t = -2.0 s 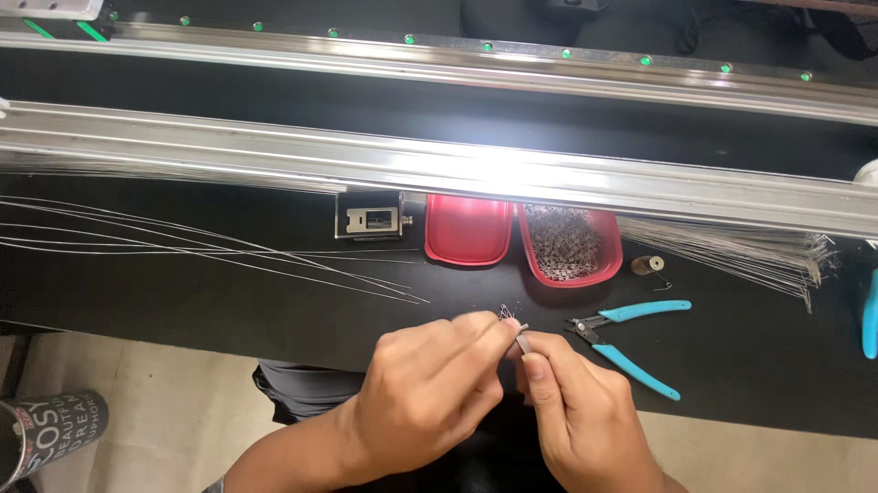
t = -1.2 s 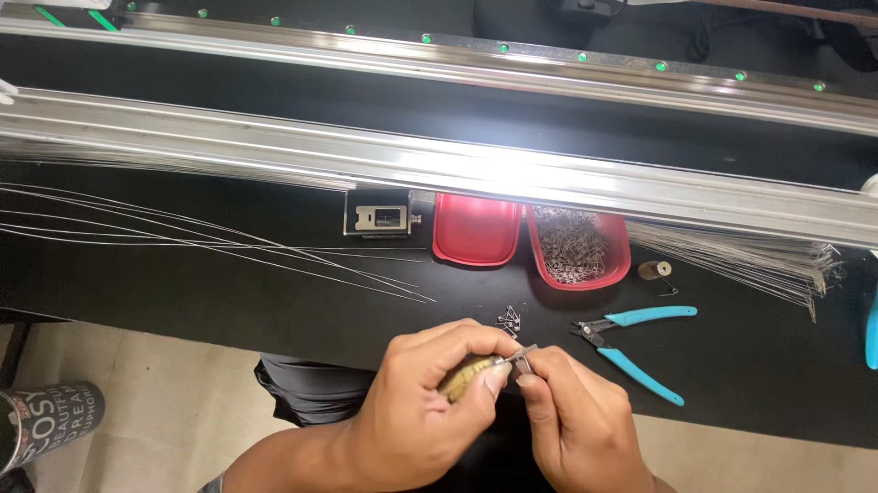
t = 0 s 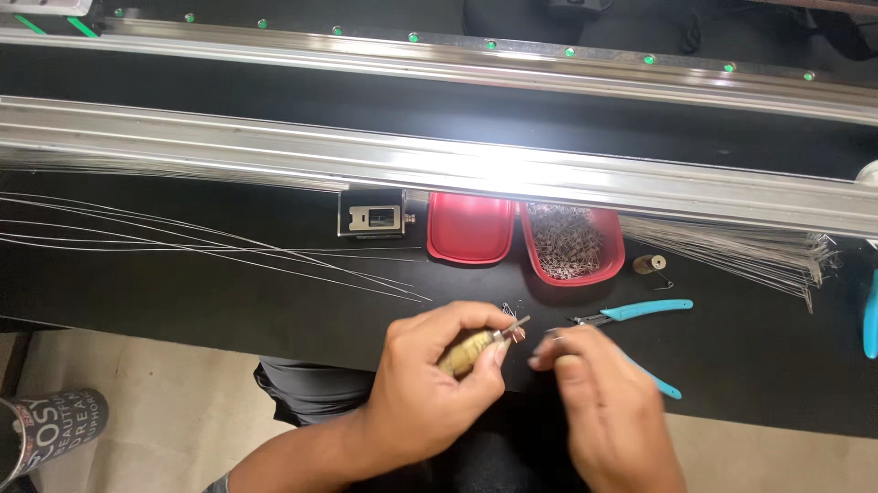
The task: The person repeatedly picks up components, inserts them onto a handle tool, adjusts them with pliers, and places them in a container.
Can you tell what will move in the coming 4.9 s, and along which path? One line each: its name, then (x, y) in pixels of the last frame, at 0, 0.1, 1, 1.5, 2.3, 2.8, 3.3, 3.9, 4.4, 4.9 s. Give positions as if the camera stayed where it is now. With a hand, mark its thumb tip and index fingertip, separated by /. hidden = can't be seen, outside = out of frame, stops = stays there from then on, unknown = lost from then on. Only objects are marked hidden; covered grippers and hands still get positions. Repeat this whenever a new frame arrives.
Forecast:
wooden-handled rod tool: (475, 349) (492, 316) (489, 309) (492, 318) (464, 320) (475, 367) (469, 367) (462, 367) (464, 361) (480, 361)
dark-handled flat-nose pliers: (560, 344) (613, 352) (608, 355) (605, 353) (566, 368) (591, 347) (578, 338) (516, 361) (518, 357) (524, 353)
small wire coil: (512, 331) (528, 304) hidden hidden hidden hidden hidden hidden hidden hidden
small wire coil: hidden hidden hidden hidden (514, 343) (534, 345) (521, 345) (505, 345) (507, 339) (517, 342)
left hand: (495, 348)/(510, 325) (509, 323)/(531, 285) (489, 319)/(500, 308) (493, 325)/(505, 315) (506, 343)/(503, 347) (505, 365)/(532, 340) (492, 363)/(527, 339) (485, 359)/(499, 344) (486, 355)/(503, 336) (497, 363)/(511, 334)
right hand: (569, 358)/(539, 361) (591, 355)/(574, 356) (577, 356)/(578, 361) (573, 356)/(577, 357) (522, 347)/(523, 341) (542, 345)/(542, 342) (537, 339)/(547, 327) (526, 379)/(507, 348) (527, 374)/(509, 356) (532, 369)/(515, 363)

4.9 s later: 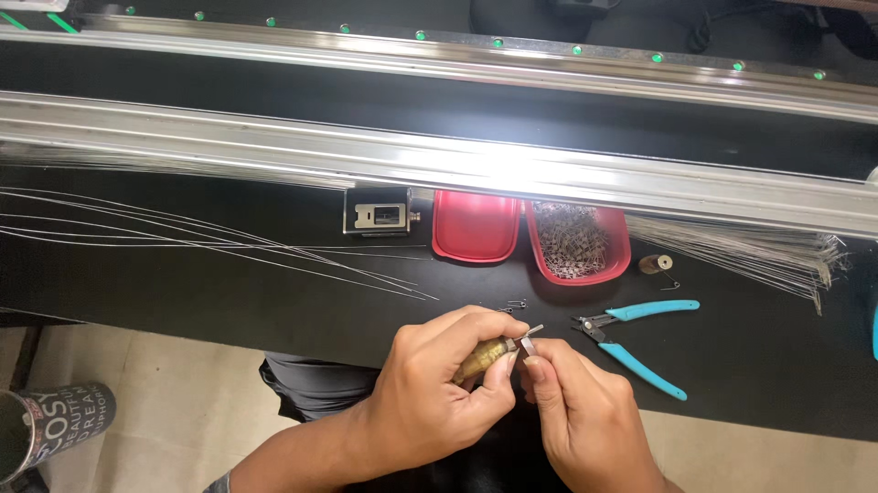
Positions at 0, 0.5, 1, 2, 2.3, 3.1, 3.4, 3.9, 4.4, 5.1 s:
wooden-handled rod tool: (486, 356) (484, 356) (481, 334) (489, 352) (491, 319) (488, 314) (479, 349) (482, 378) (483, 371) (473, 359)
dark-handled flat-nose pliers: (530, 349) (532, 345) (613, 360) (539, 354) (583, 360) (598, 363) (589, 344) (604, 369) (590, 367) (550, 359)
small wire coil: (523, 338) (524, 338) (523, 320) (531, 341) (530, 310) hidden hidden hidden hidden hidden
small wire coil: hidden hidden hidden hidden hidden hidden (539, 351) (547, 357) (540, 356) (513, 340)
left hand: (503, 358)/(518, 330) (499, 357)/(517, 331) (505, 341)/(523, 321) (506, 359)/(531, 333) (505, 328)/(527, 308) (489, 320)/(503, 311) (528, 352)/(531, 359) (511, 377)/(538, 355) (509, 375)/(531, 353) (497, 351)/(512, 338)
right hand: (538, 366)/(520, 359) (542, 355)/(532, 388) (592, 382)/(575, 329) (547, 369)/(530, 353) (590, 375)/(565, 369) (567, 363)/(570, 376) (559, 348)/(543, 335) (559, 358)/(556, 354) (544, 358)/(542, 351) (540, 374)/(530, 343)

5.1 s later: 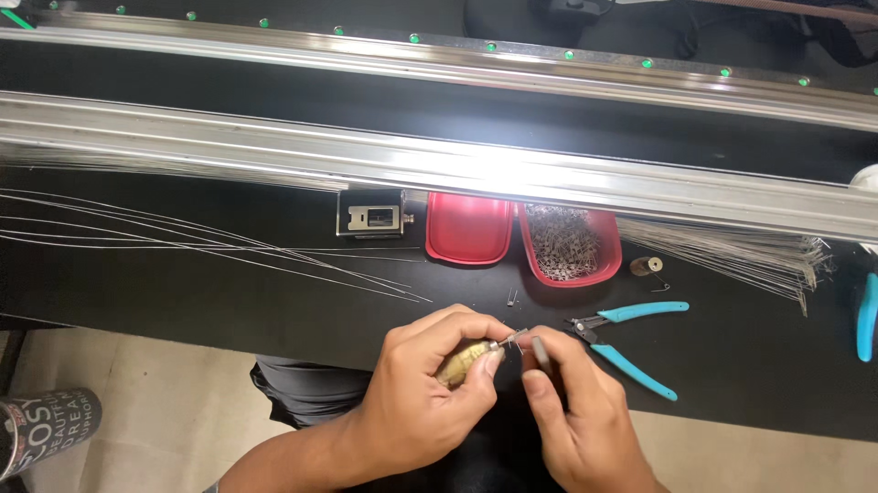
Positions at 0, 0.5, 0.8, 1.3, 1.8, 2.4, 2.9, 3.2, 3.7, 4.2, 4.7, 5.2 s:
wooden-handled rod tool: (469, 360) (466, 355) (476, 360) (475, 361) (508, 308) (511, 311) (468, 307) (463, 334) (480, 365) (476, 364) (464, 356) (514, 332)
dark-handled flat-nose pliers: (545, 360) (512, 353) (519, 354) (524, 350) (593, 339) (588, 348) (565, 345) (576, 357) (603, 347) (586, 353) (526, 347) (527, 345)
small wire coil: (509, 341) (504, 337) (513, 344) (513, 342) (543, 302) hidden hidden hidden hidden hidden hidden hidden
small wire coil: (512, 300) (512, 300) (512, 300) (512, 300) hidden hidden hidden (498, 305) (544, 336) (524, 347) (508, 337) (508, 337)
left hand: (493, 352)/(508, 340) (486, 349)/(504, 338) (496, 360)/(512, 336) (498, 358)/(509, 338) (526, 315)/(543, 299) (499, 306)/(490, 310) (497, 305)/(494, 299) (508, 335)/(509, 323) (522, 372)/(522, 336) (507, 365)/(527, 345) (493, 349)/(511, 335) (494, 365)/(513, 326)
right hand: (535, 375)/(525, 344) (520, 368)/(504, 352) (527, 369)/(512, 370) (535, 366)/(512, 370) (602, 351)/(570, 365) (586, 360)/(568, 372) (559, 360)/(547, 367) (539, 354)/(541, 362) (559, 342)/(553, 340) (533, 348)/(539, 324) (533, 366)/(515, 336) (536, 360)/(511, 357)

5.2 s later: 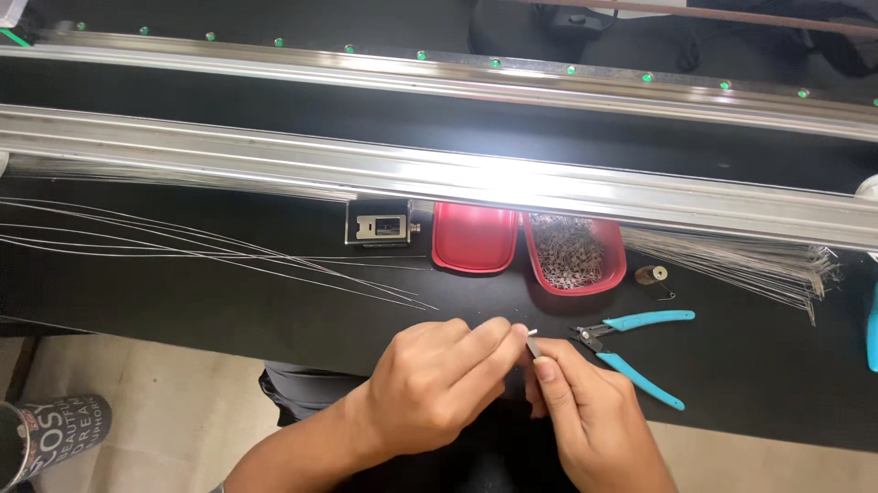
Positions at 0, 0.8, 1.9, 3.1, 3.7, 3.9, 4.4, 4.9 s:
wooden-handled rod tool: (521, 336) (478, 360) (474, 355) (471, 329) (493, 381) (493, 379) (469, 366) (471, 366)
dark-handled flat-nose pliers: (534, 349) (524, 351) (577, 367) (593, 375) (622, 387) (610, 380) (537, 357) (532, 358)
small wire coil: hidden hidden hidden (520, 339) (556, 355) (553, 354) (518, 344) (518, 343)
left hand: (501, 368)/(520, 330) (504, 354)/(515, 337) (495, 358)/(515, 334) (511, 343)/(510, 348) (528, 383)/(553, 348) (529, 379)/(553, 350) (496, 361)/(514, 342) (500, 368)/(521, 336)
right hand: (543, 365)/(518, 361) (534, 365)/(512, 355) (553, 376)/(552, 362) (550, 363)/(549, 346) (561, 359)/(568, 359) (557, 360)/(564, 354) (548, 378)/(525, 348) (541, 372)/(514, 362)

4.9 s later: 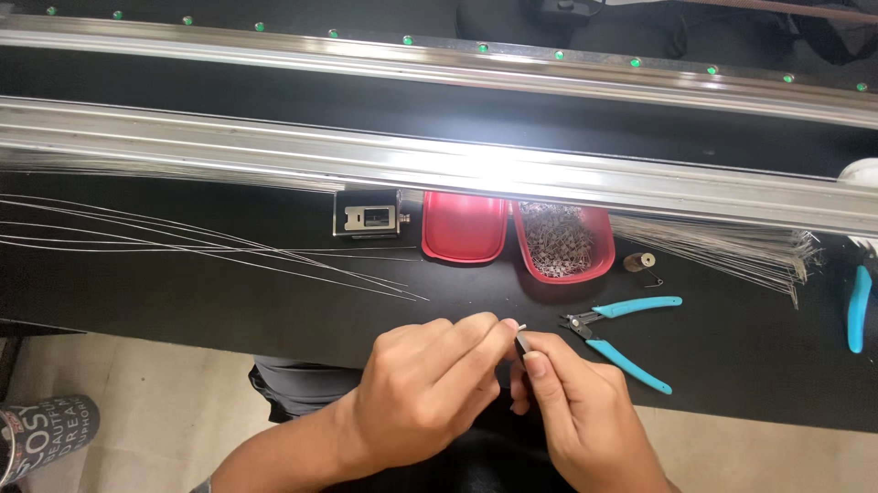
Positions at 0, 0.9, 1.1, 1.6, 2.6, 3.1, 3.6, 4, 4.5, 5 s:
wooden-handled rod tool: (461, 356) (465, 354) (474, 358) (483, 357) (495, 301) (475, 323) (475, 374) (474, 371) (463, 362) (468, 360)
dark-handled flat-nose pliers: (523, 348) (514, 345) (518, 346) (527, 343) (610, 341) (589, 355) (593, 358) (592, 360) (538, 352) (519, 352)
small wire coil: hidden hidden hidden hidden hidden (525, 358) (536, 350) (535, 350) (506, 340) (504, 338)
left hand: (489, 357)/(511, 325) (487, 351)/(504, 333) (492, 355)/(508, 331) (498, 354)/(518, 331) (512, 306)/(519, 295) (518, 345)/(515, 332) (502, 377)/(531, 350) (504, 375)/(526, 353) (488, 353)/(502, 335) (483, 358)/(506, 333)
right hand: (531, 361)/(505, 352) (523, 363)/(504, 349) (524, 362)/(509, 364) (539, 354)/(518, 374) (588, 347)/(579, 347) (533, 360)/(522, 346) (547, 348)/(542, 340) (546, 350)/(537, 344) (534, 372)/(522, 337) (528, 368)/(505, 357)

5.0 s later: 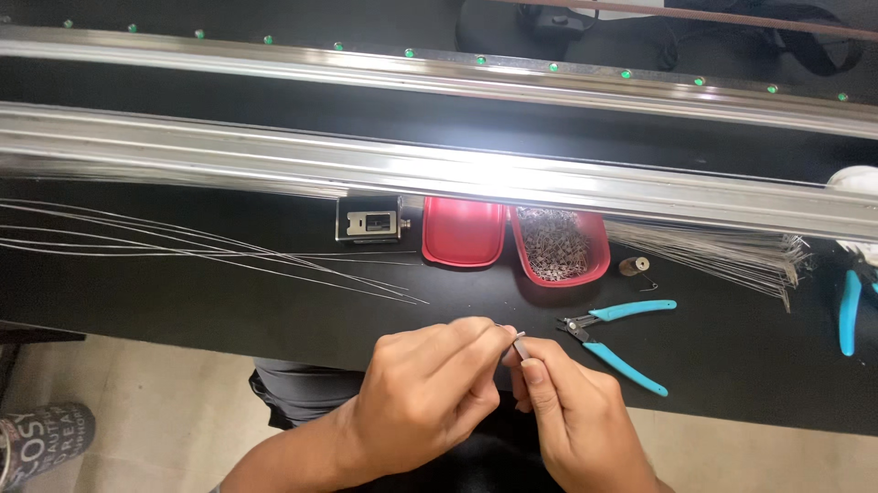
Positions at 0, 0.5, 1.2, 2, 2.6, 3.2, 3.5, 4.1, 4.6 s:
wooden-handled rod tool: (472, 358) (476, 357) (478, 356) (504, 337) (466, 384) (456, 384) (445, 370) stops
dark-handled flat-nose pliers: (521, 352) (514, 351) (526, 347) (618, 350) (578, 360) (567, 354) (547, 364) (495, 360) (500, 361)
small wire coil: hidden hidden hidden hidden (522, 367) (509, 357) (488, 345) stops
left hand: (487, 356)/(509, 331) (485, 351)/(498, 331) (498, 355)/(512, 333) (496, 330)/(506, 324) (512, 383)/(515, 370) (478, 382)/(503, 361) (470, 362)/(486, 342) stops
right hand: (529, 367)/(507, 357) (522, 367)/(502, 350) (534, 359)/(512, 367) (600, 356)/(590, 361) (533, 358)/(529, 357) (513, 358)/(523, 341) (519, 385)/(519, 319) (502, 373)/(486, 380) (509, 374)/(488, 374)

